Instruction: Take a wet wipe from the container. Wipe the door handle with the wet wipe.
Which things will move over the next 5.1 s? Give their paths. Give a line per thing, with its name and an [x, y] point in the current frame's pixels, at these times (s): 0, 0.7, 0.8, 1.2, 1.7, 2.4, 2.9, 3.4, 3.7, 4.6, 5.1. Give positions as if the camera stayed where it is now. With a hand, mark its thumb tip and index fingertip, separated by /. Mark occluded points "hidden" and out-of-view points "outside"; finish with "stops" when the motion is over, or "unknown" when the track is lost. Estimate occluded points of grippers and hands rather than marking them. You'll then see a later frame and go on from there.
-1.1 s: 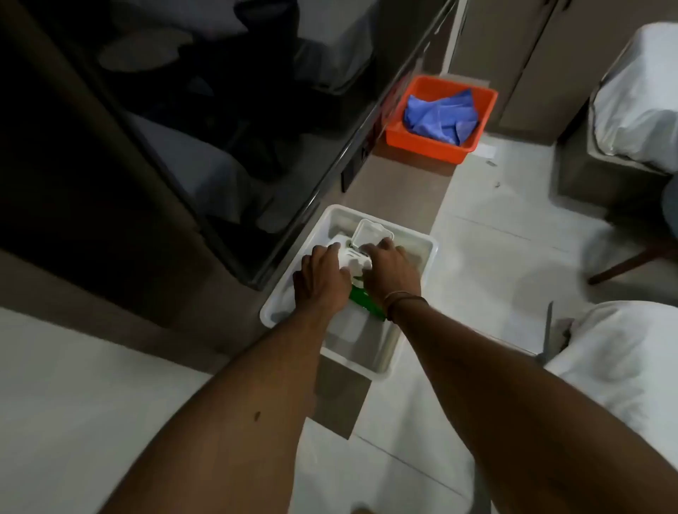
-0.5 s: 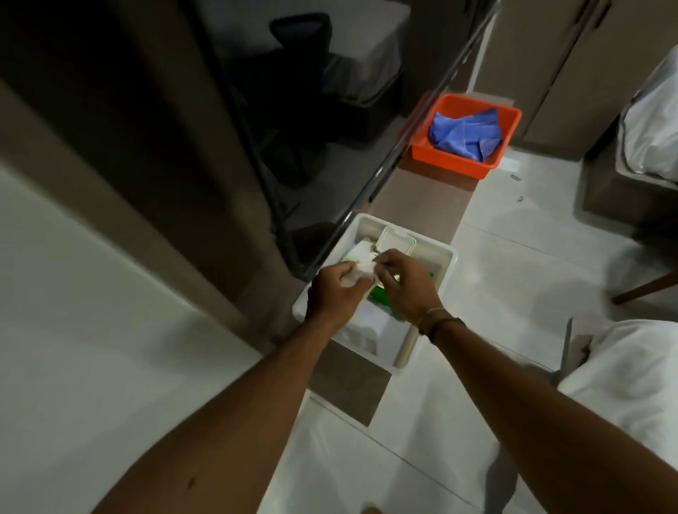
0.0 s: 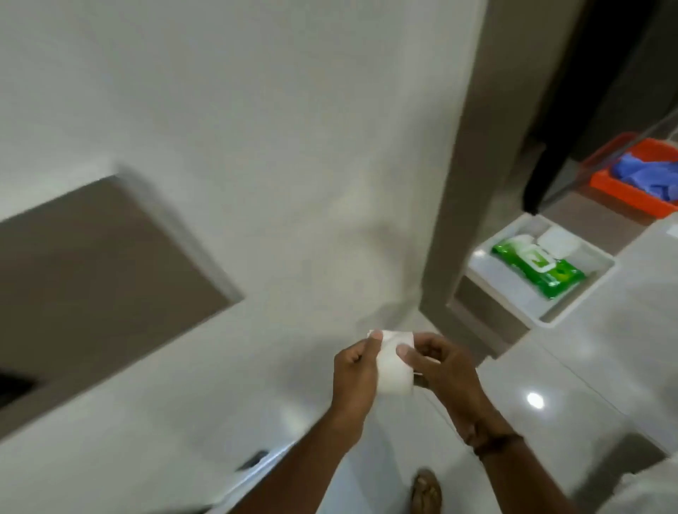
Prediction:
white wet wipe: [394, 362] outside outside outside outside outside outside outside outside outside outside
left hand: [367, 340]/[382, 353] outside outside outside outside outside outside outside outside outside outside
right hand: [394, 355]/[390, 354] outside outside outside outside outside outside outside outside outside outside

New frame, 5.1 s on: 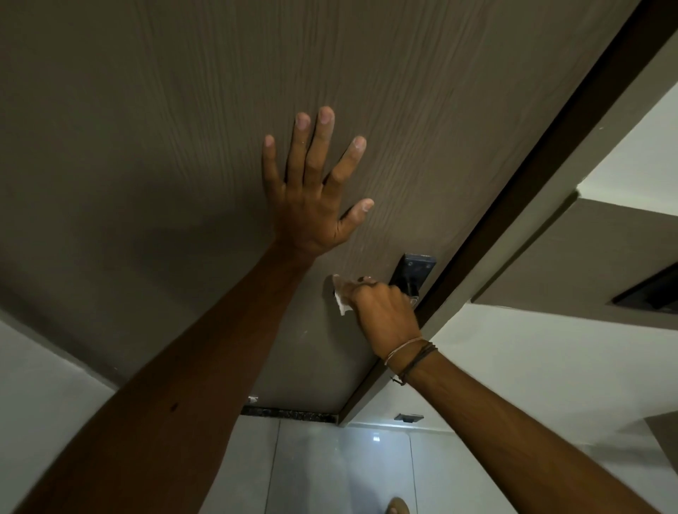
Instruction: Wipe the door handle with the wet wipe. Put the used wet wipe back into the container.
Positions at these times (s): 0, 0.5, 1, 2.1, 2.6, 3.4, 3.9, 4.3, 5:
white wet wipe: [343, 294] [341, 298] [334, 299] [400, 295] [403, 311] [337, 301] [339, 300] [353, 307] outside
left hand: [368, 197]/[348, 133] [367, 195]/[346, 131] [367, 192]/[347, 131] [362, 191]/[344, 136] [364, 191]/[348, 134] [365, 192]/[346, 132] [367, 192]/[351, 132] [367, 194]/[345, 138] outside
right hand: [352, 300]/[345, 283] [347, 297]/[347, 293] [339, 300]/[341, 299] [399, 319]/[412, 287] [404, 305]/[416, 295] [340, 298]/[339, 299] [339, 297]/[343, 298] [359, 291]/[355, 308] outside

